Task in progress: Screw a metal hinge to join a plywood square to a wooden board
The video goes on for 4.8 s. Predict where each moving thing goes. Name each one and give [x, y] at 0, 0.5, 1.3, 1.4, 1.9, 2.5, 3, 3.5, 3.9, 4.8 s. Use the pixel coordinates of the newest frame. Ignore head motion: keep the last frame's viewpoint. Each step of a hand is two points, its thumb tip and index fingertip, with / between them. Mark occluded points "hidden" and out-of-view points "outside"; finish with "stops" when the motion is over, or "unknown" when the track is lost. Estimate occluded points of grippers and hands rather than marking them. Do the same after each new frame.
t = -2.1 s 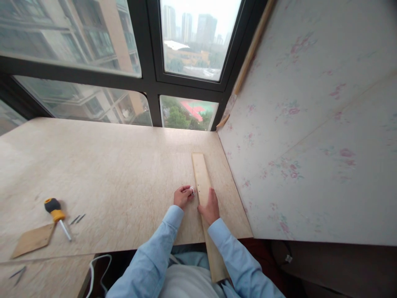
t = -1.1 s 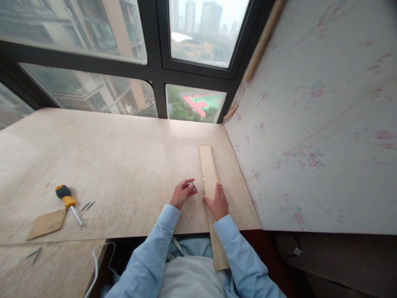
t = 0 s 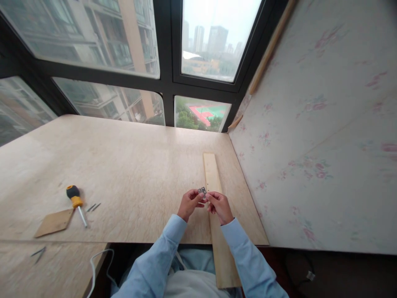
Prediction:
small metal hinge: [202, 192] [208, 186] [206, 186] [207, 186] [206, 186] [208, 187] stops
dark metal screw: [91, 208] [91, 208] [91, 208] [91, 208] [91, 208] [91, 208] [91, 208] [91, 208] [91, 208] [142, 194]
left hand: [204, 193]/[202, 194] [207, 186]/[206, 186] [207, 188]/[204, 187] [206, 188]/[204, 187] [206, 188]/[204, 187] [197, 197]/[196, 194] [110, 228]/[109, 227] [81, 232]/[77, 230] [91, 215]/[92, 211] [104, 209]/[108, 209]
right hand: [206, 194]/[205, 196] [213, 190]/[210, 191] [210, 189]/[208, 186] [210, 189]/[208, 186] [210, 190]/[207, 188] stops

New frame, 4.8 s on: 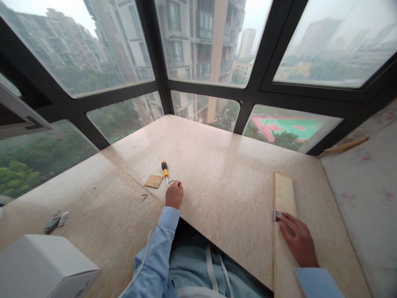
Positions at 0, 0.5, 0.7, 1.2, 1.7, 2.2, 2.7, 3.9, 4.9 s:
dark metal screw: [206, 187] [230, 191] [257, 199] [276, 205] [278, 210] [278, 209] [278, 210] hidden hidden
left hand: [180, 185]/[182, 186] [228, 193]/[231, 193] [254, 197]/[257, 198] [275, 203]/[277, 206] [278, 208]/[280, 213] [280, 208]/[279, 208] [276, 207]/[282, 205] [245, 216]/[249, 212] unknown
right hand: [281, 224]/[278, 217] [282, 220]/[277, 215] [282, 220]/[277, 215] [283, 220]/[278, 214] [284, 220]/[278, 212] [284, 220]/[278, 214] [284, 219]/[279, 214] [283, 221]/[279, 214] [173, 185]/[170, 183]

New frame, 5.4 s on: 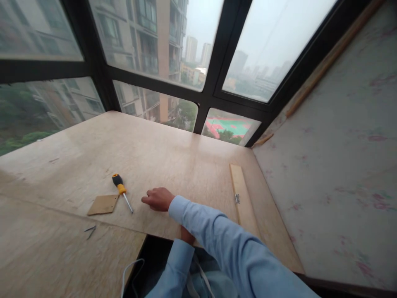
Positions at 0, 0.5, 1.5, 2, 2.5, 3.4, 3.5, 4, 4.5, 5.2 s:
yellow and black screwdriver: [122, 189] [122, 189] [122, 189] [122, 189] [122, 189] [122, 189] [122, 189] [122, 189] [140, 183] [247, 201]
dark metal screw: hidden [236, 192] [238, 199] [239, 199] [239, 200] [240, 200] hidden hidden hidden hidden
right hand: [148, 202]/[148, 202] [235, 191]/[233, 190] [241, 201]/[235, 201] [240, 201]/[239, 202] [240, 201]/[238, 201] [241, 200]/[243, 204] [240, 203]/[241, 206] [234, 214]/[233, 216] [234, 218]/[233, 222] [257, 201]/[252, 191]

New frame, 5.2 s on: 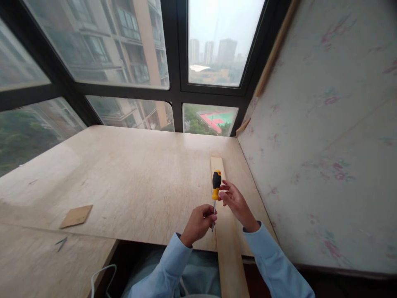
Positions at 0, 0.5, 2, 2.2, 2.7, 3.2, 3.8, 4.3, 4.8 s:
long wooden board: [223, 220] [223, 220] [223, 220] [226, 209] stops
yellow and black screwdriver: [216, 194] [236, 178] [231, 180] [232, 179] [232, 179] [231, 179] [236, 167] [227, 172] [227, 173]
left hand: [215, 218]/[216, 217] [214, 217]/[211, 219] [220, 206]/[217, 215] [218, 205]/[216, 210] [218, 203]/[220, 210] [220, 191]/[218, 199] [219, 195]/[216, 196] stops
right hand: [220, 192]/[220, 182] [239, 177]/[235, 172] [233, 177]/[231, 174] [234, 176]/[232, 174] [234, 177]/[232, 175] [233, 176]/[231, 174] [238, 168]/[236, 161] [229, 174]/[227, 168] [228, 174]/[225, 170]

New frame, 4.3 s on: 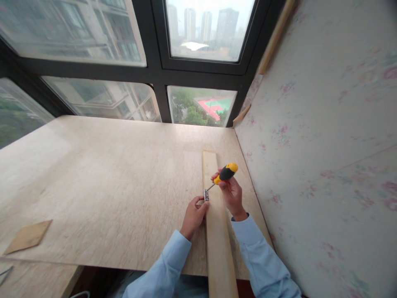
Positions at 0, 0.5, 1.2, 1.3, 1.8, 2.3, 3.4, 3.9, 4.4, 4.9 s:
right hand: [221, 182]/[218, 174] [219, 182]/[216, 176] [214, 184]/[218, 178] [215, 184]/[216, 176] [213, 184]/[218, 174] [220, 186]/[217, 170] [208, 184]/[215, 177] [212, 186]/[212, 173] [214, 190]/[209, 174] [208, 185]/[207, 177]

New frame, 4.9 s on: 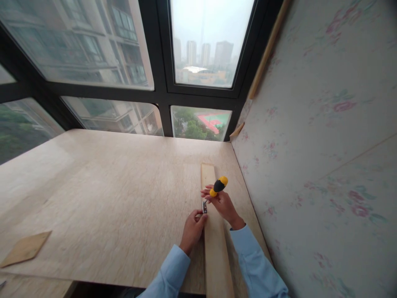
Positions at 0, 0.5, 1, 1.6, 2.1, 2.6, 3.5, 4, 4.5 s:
right hand: [207, 196]/[206, 189] [206, 199]/[209, 193] [207, 197]/[205, 191] [204, 198]/[208, 195] [207, 199]/[203, 199] [204, 198]/[207, 199] [214, 196]/[213, 186] [217, 197]/[214, 180] [213, 198]/[219, 184]

